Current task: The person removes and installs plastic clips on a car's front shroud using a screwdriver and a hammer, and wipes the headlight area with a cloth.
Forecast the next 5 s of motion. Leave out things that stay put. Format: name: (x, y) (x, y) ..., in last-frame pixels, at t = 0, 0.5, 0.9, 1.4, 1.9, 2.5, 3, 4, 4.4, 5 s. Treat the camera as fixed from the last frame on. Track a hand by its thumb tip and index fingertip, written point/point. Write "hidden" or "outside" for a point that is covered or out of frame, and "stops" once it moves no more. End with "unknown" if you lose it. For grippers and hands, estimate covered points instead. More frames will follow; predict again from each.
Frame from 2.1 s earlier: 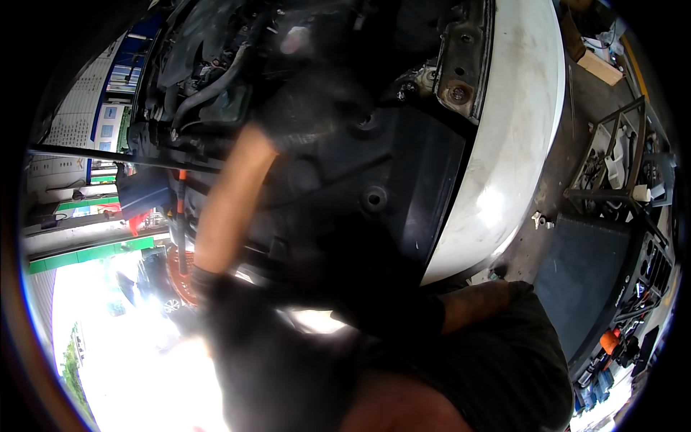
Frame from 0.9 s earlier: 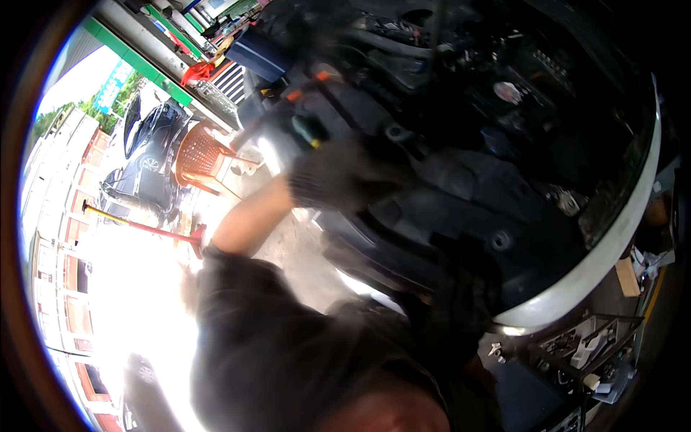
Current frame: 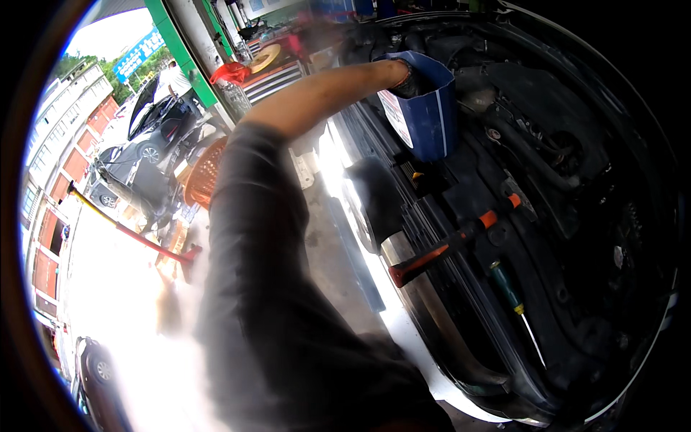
left hand: (427, 62)/(440, 74) (412, 70)/(424, 82) (409, 77)/(417, 85) (425, 79)/(430, 87) (433, 76)/(433, 74) (281, 52)/(296, 38) (347, 409)/(361, 409) (418, 394)/(427, 400) (380, 364)/(389, 365) (605, 377)/(604, 370)
right hand: (583, 393)/(585, 381) (583, 388)/(585, 376) (583, 385)/(585, 372) (583, 395)/(587, 380) (579, 395)/(586, 380) (585, 378)/(594, 365) (590, 355)/(602, 343) (588, 384)/(605, 376) (569, 400)/(583, 391) (559, 411)/(573, 396)

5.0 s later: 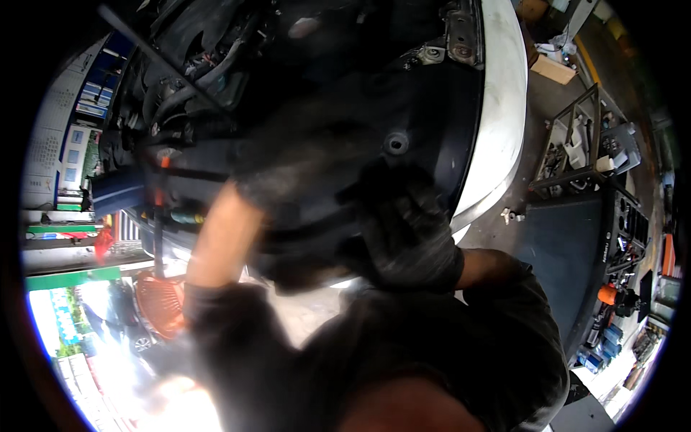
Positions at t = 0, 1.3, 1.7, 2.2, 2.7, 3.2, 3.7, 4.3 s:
green-handled screwdriver: (194, 218) (194, 218) (194, 218) (194, 218) (194, 218) (194, 218) (175, 149) (475, 102)
left hand: (362, 146)/(368, 134) (379, 148)/(371, 134) (369, 148)/(364, 125) (362, 139)/(361, 127) (360, 244)/(360, 211) (408, 231)/(409, 212) (415, 245)/(413, 229) (403, 266)/(381, 241)
right hand: (347, 246)/(374, 203) (368, 235)/(376, 201) (368, 234)/(371, 206) (359, 244)/(361, 201) (381, 236)/(371, 208) (191, 210)/(183, 201) (94, 98)/(95, 50) (481, 72)/(477, 59)

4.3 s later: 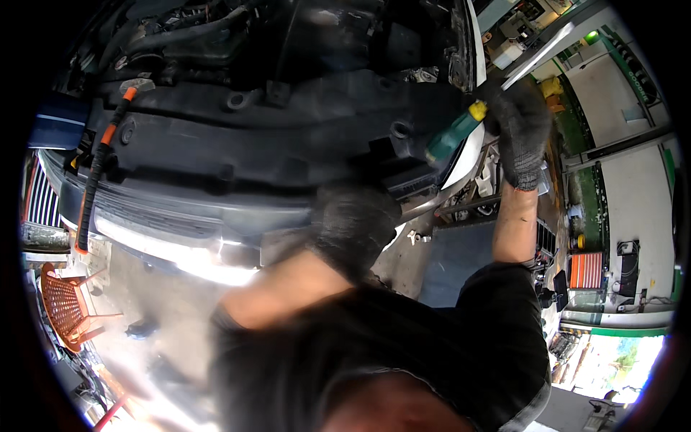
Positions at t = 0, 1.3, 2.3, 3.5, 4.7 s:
green-handled screwdriver: (478, 110) (435, 98) (227, 172) (239, 133) hidden
left hand: (388, 237)/(369, 213) (395, 230)/(382, 207) (194, 341)/(197, 335) (139, 284)/(145, 290) unknown
right hand: (491, 94)/(485, 87) (440, 86)/(445, 88) (232, 151)/(231, 125) (253, 134)/(260, 108) unknown

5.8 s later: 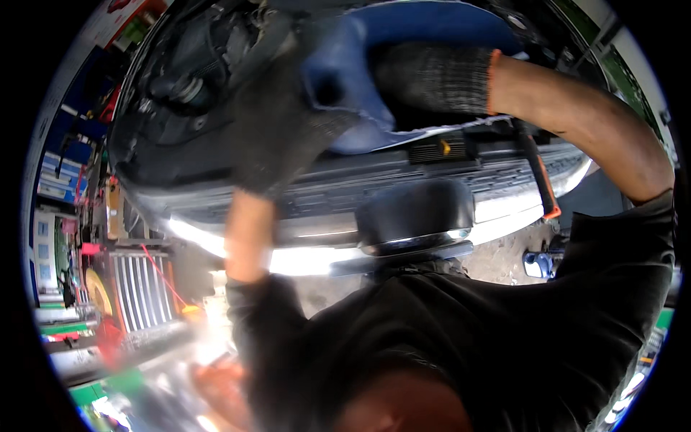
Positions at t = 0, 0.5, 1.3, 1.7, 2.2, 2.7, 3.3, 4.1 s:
blue cut-open plastic jug: (394, 76) (421, 72) (371, 71) (368, 92) stops
handful of black plastic clips: hidden hidden (440, 10) (568, 119) (567, 263) (558, 297) (583, 270) hidden
left hand: (375, 124)/(314, 48) (369, 103)/(332, 46) (303, 88)/(272, 39) (322, 239)/(327, 195) (469, 280)/(472, 263) (550, 273)/(565, 278) (580, 247)/(586, 255) (592, 203)/(590, 200)
right hand: (401, 106)/(390, 104) (408, 111)/(394, 108) outside (564, 145)/(538, 88) (468, 289)/(453, 271) (571, 294)/(574, 284) (589, 258)/(590, 251) (595, 77)/(591, 71)

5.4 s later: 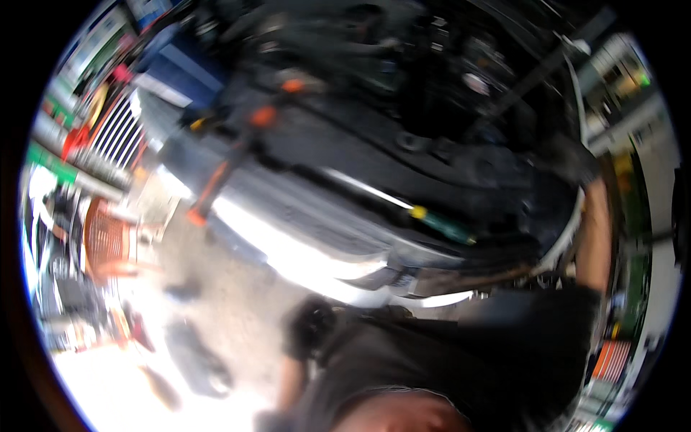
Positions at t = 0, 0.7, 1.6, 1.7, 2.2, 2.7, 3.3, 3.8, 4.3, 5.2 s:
orange and black hammer: (243, 140) (352, 144) (556, 200) (549, 204) (542, 218) (485, 234) (499, 241) (499, 241) (499, 241) (539, 244)
handful of black plastic clips: (316, 322) hidden hidden hidden hidden (391, 296) (423, 325) (411, 320) (412, 322) hidden
left hand: (310, 298)/(323, 302) (296, 310)/(296, 306) (380, 261)/(363, 260) (380, 262)/(365, 261) (374, 234)/(387, 257) (383, 237)/(434, 271) (448, 306)/(454, 287) (426, 323)/(427, 318) (430, 316)/(425, 322) (427, 319)/(434, 316)
right hand: (526, 160)/(524, 154) (325, 149)/(313, 130) (545, 211)/(559, 182) (543, 212)/(558, 184) (533, 225)/(540, 198) (496, 243)/(498, 223) (455, 314)/(453, 302) (532, 192)/(527, 186) (528, 195)/(528, 186) (523, 319)/(547, 261)

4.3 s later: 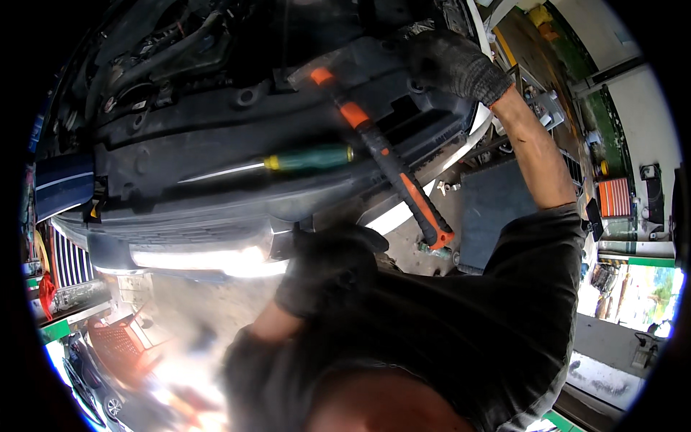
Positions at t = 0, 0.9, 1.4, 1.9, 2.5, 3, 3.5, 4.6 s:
orange and black hammer: (374, 144) (440, 120) (481, 128) (496, 118) (506, 148) (361, 138) (492, 239) (198, 174)
green-handled screwdriver: (272, 163) (272, 163) (272, 163) (272, 163) (272, 163) (309, 155) (403, 222) (297, 129)
handful of black plastic clips: (345, 275) hidden hidden hidden hidden (312, 309) hidden (198, 289)
left hand: (361, 261)/(361, 268) (352, 268)/(366, 258) (366, 267)/(382, 273) (378, 279)/(390, 271) (372, 284)/(382, 294) (325, 315)/(330, 310) (308, 317)/(327, 315) (186, 266)/(209, 279)
right hand: (424, 73)/(418, 64) (480, 212)/(474, 133) (514, 206)/(514, 153) (514, 203)/(517, 154) (462, 169)/(473, 141) (386, 173)/(383, 129) (462, 249)/(475, 222) (200, 195)/(202, 153)

